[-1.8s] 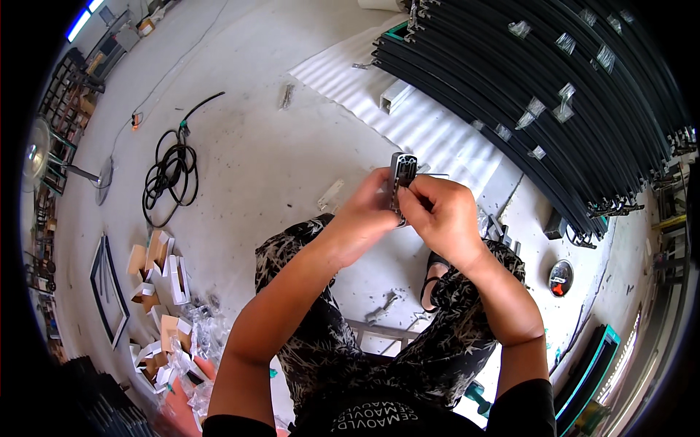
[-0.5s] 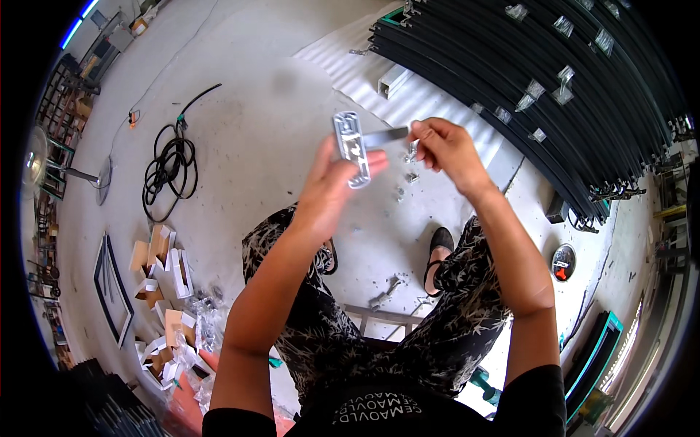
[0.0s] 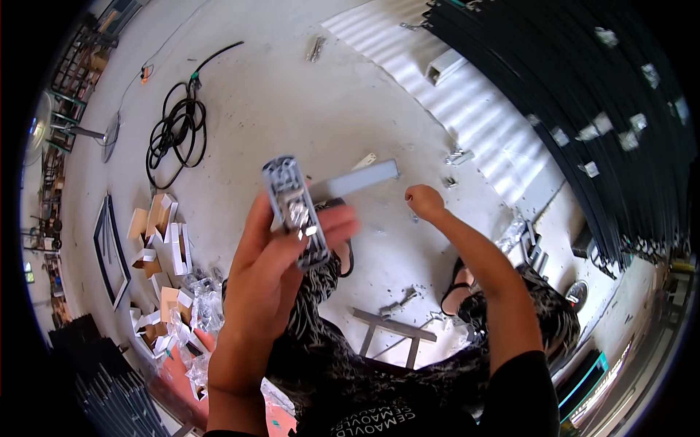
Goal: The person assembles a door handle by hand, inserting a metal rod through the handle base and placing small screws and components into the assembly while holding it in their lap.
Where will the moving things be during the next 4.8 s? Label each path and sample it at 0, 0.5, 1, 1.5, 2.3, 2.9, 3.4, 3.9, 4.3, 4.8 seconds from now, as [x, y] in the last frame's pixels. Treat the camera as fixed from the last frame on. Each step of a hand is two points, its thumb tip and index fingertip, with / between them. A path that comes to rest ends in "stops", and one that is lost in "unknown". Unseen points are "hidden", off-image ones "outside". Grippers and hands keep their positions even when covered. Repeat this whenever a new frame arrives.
grey metal door handle: [299, 210] [303, 201] [340, 222] [361, 207] [457, 196] [488, 223] stops
left hand: [301, 233]/[308, 184] [303, 226]/[310, 188] [343, 250]/[348, 201] [365, 234]/[376, 190] [461, 216]/[465, 178] [500, 237]/[509, 199] [492, 238]/[504, 198] unknown
right hand: [411, 201]/[411, 200] [393, 193]/[393, 194] [400, 194]/[400, 194] [423, 196]/[426, 193] [504, 212]/[503, 172] [521, 202]/[511, 186] [524, 196]/[515, 181] [526, 193]/[515, 182] [527, 192]/[516, 182] [522, 196]/[516, 183]

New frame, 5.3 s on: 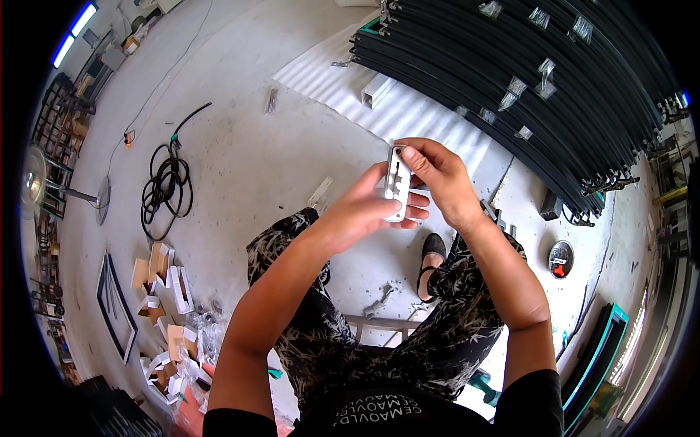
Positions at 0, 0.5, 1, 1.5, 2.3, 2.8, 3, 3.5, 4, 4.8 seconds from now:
grey metal door handle: [394, 184] [393, 190] [509, 184] [484, 289] hidden hidden hidden hidden hidden hidden
grey metal door handle: hidden hidden [491, 215] [491, 215] [476, 202] [359, 161] [295, 175] [308, 160] [331, 195] [263, 189]
slotted silver cover plate: [398, 184] [396, 188] [506, 185] hidden hidden hidden hidden hidden hidden hidden
left hand: [402, 198]/[407, 168] [400, 203]/[405, 173] [377, 203]/[375, 166] [314, 198]/[340, 175] [340, 202]/[347, 194] [380, 185]/[374, 150] [362, 184]/[364, 150] [363, 173]/[354, 151] [369, 209]/[362, 177] [239, 198]/[259, 198]
right hand: [408, 150]/[401, 147] [399, 158]/[397, 155] [519, 171]/[519, 166] [481, 303]/[488, 296] [474, 226]/[476, 222] [429, 198]/[427, 181] [392, 195]/[386, 194] [385, 171]/[373, 206] [387, 184]/[392, 225] [401, 193]/[400, 192]

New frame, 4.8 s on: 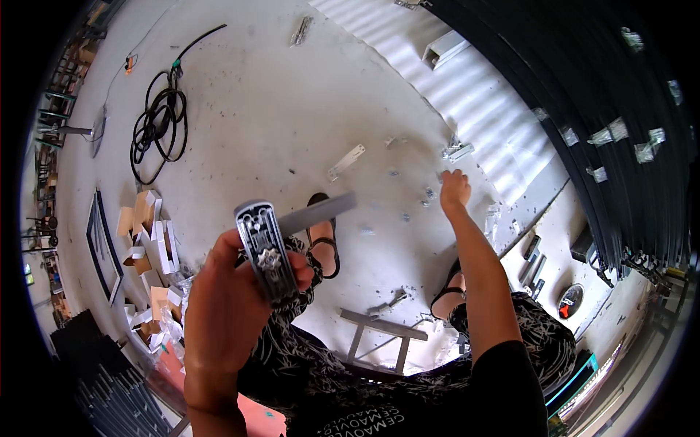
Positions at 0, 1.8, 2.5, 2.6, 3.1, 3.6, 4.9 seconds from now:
grey metal door handle: [269, 249] [515, 399] [526, 330] [517, 326] [265, 270] [242, 235] [477, 312]
small metal fork insert: hidden [516, 279] [484, 270] [475, 268] [274, 226] [241, 238] hidden
left hand: [225, 245]/[263, 233] [473, 257]/[496, 246] [470, 279]/[485, 231] [462, 273]/[478, 226] [267, 256]/[276, 209] [233, 259]/[245, 221] [467, 283]/[471, 239]
right hand: [445, 182]/[444, 180] [528, 289]/[534, 276] [490, 281]/[492, 272] [493, 275]/[486, 268] [426, 209]/[428, 207] [393, 205]/[399, 201] [504, 262]/[499, 238]

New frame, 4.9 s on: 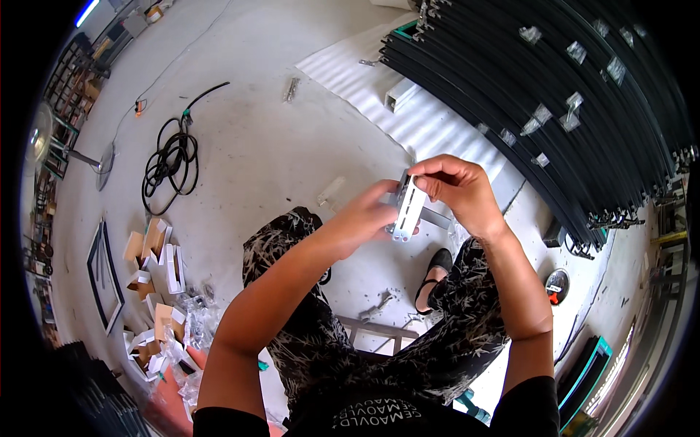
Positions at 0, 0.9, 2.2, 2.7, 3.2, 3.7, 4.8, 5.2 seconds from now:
grey metal door handle: [402, 205] [419, 212] [421, 206] [420, 209] [550, 225] [479, 327] hidden hidden
grey metal door handle: hidden hidden hidden hidden [520, 269] [520, 269] [468, 183] [397, 247]
slotted silver cover plate: [409, 208] [421, 213] [422, 205] [420, 209] [543, 222] hidden hidden hidden
left hand: [403, 208]/[406, 192] [414, 217]/[424, 198] [418, 226]/[420, 190] [409, 226]/[418, 192] [387, 196]/[384, 161] [364, 214]/[369, 196] [496, 206]/[479, 180] [386, 278]/[393, 262]
right hand: [419, 184]/[412, 173] [435, 183]/[431, 174] [450, 169]/[452, 154] [423, 184]/[423, 180] [557, 214]/[558, 206] [490, 311]/[494, 311] [481, 220]/[492, 202] [452, 230]/[461, 213]

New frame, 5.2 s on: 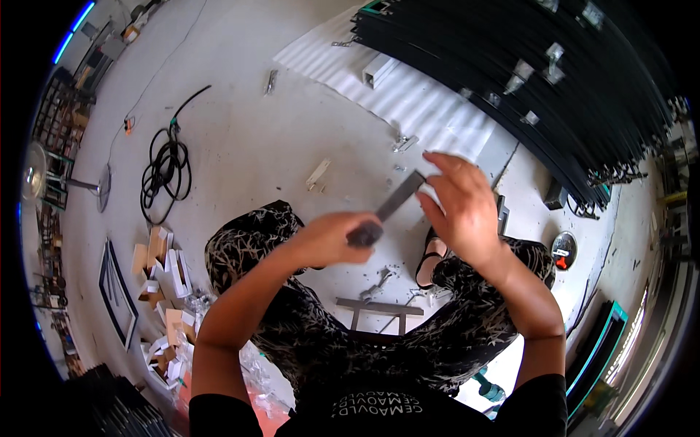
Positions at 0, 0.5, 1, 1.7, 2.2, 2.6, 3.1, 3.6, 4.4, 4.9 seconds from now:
grey metal door handle: [377, 221] [372, 219] [334, 169] [291, 173] [234, 200] [252, 210] [284, 197] [328, 197] [338, 198] [326, 194]
small metal fork insert: hidden hidden hidden hidden hidden hidden [345, 153] [317, 203] stops
left hand: [367, 254]/[374, 237] [339, 239]/[347, 209] [340, 170]/[349, 151] [307, 182]/[306, 168] [231, 204]/[239, 201] [246, 202]/[253, 198] [275, 221]/[278, 188] [309, 229]/[321, 180] [326, 219]/[335, 181] [320, 204]/[331, 184]
right hand: [426, 196]/[432, 177] [383, 236]/[383, 239] [356, 209]/[358, 209] [408, 176]/[407, 186] [366, 208]/[366, 206] [334, 199]/[333, 199] [351, 150]/[344, 149] [328, 208]/[326, 203] [325, 203]/[328, 197] [312, 190]/[320, 193]

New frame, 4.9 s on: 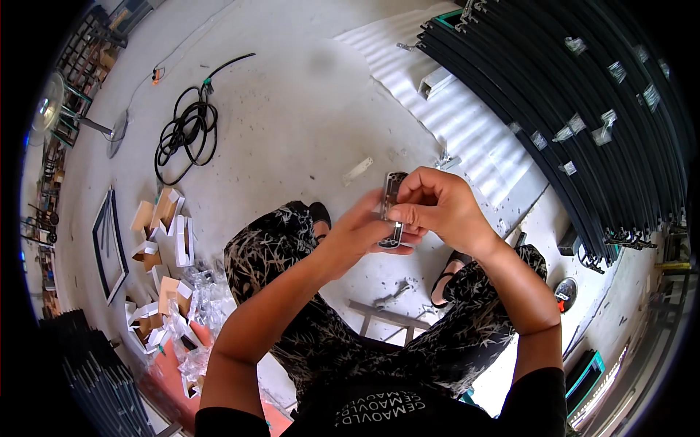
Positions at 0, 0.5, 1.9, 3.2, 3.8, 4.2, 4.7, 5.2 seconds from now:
grey metal door handle: [393, 205] [402, 193] [252, 193] [430, 202] [434, 205] [439, 206] [438, 206] [445, 211]
slotted silver cover plate: [359, 169] [359, 169] [357, 188] [437, 206] [436, 209] [442, 207] [438, 205] [444, 211]
small metal fork insert: [393, 222] [397, 213] [242, 201] hidden hidden hidden hidden hidden
left hand: [398, 220]/[407, 200] [401, 228]/[402, 181] [254, 193]/[251, 190] [433, 213]/[439, 186] [430, 218]/[446, 187] [434, 217]/[448, 191] [443, 225]/[447, 192] [450, 232]/[454, 201]
right hand: [397, 206]/[402, 210] [395, 225]/[412, 229] [371, 189]/[372, 187] [450, 176]/[444, 169] [456, 178]/[448, 173] [461, 174]/[452, 171] [469, 170]/[471, 154] [454, 185]/[448, 176]

